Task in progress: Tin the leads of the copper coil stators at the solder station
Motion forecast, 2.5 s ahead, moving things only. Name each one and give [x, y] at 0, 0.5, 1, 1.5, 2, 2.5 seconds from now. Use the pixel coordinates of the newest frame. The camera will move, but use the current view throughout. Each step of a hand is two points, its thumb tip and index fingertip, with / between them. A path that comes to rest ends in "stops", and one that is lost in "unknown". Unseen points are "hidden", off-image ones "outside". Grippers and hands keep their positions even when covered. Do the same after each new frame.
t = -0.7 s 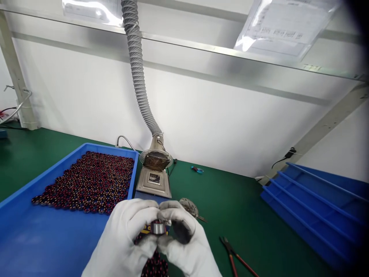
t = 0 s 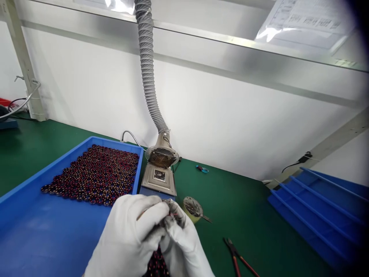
copper coil stator: [165, 215] [161, 215] [153, 215] [163, 215] [158, 223] [159, 227]
left hand: [156, 220]/[166, 208] [144, 207]/[151, 198] [148, 216]/[156, 208] [157, 226]/[167, 201] [137, 200]/[140, 202] [141, 205]/[140, 209]
right hand: [165, 214]/[165, 204] [166, 204]/[157, 206] [160, 213]/[155, 208] [174, 212]/[157, 206] [166, 224]/[161, 209] [168, 237]/[158, 214]

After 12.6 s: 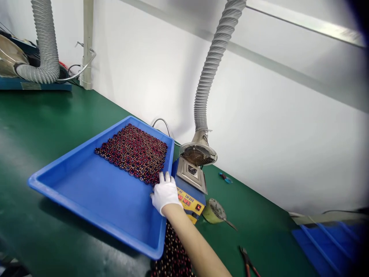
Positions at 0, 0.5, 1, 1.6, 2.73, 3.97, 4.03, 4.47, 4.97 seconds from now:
copper coil stator: hidden hidden [226, 253] [240, 215] [238, 210] hidden hidden [236, 217] [231, 215]
right hand: [152, 193]/[157, 186] [228, 225]/[224, 207] [262, 226]/[255, 215] [254, 217]/[247, 211] [235, 212]/[232, 200] [237, 220]/[225, 201] [240, 222]/[225, 202] [244, 219]/[236, 212] [243, 219]/[224, 201]

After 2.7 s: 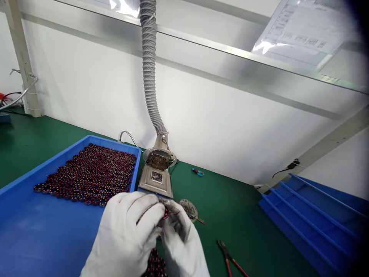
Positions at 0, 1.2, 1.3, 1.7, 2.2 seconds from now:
copper coil stator: [164, 215] hidden hidden [161, 223] [160, 222]
left hand: [154, 219]/[164, 209] [153, 221]/[164, 219] [151, 216]/[159, 221] [155, 229]/[170, 213] [144, 217]/[152, 210]
right hand: [164, 217]/[164, 204] [166, 226]/[161, 207] [167, 228]/[161, 208] [170, 222]/[166, 217] [167, 224]/[157, 208]

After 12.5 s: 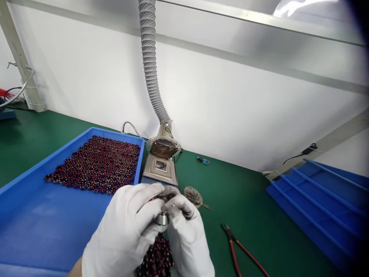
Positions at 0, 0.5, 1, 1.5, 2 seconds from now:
copper coil stator: [162, 217] [158, 214] [156, 207] [153, 207] [150, 206]
left hand: [158, 216]/[166, 203] [152, 213]/[158, 202] [147, 205]/[157, 194] [145, 201]/[152, 203] [142, 198]/[146, 199]
right hand: [171, 206]/[172, 209] [163, 210]/[165, 213] [154, 204]/[157, 192] [157, 210]/[154, 193] [154, 210]/[151, 196]

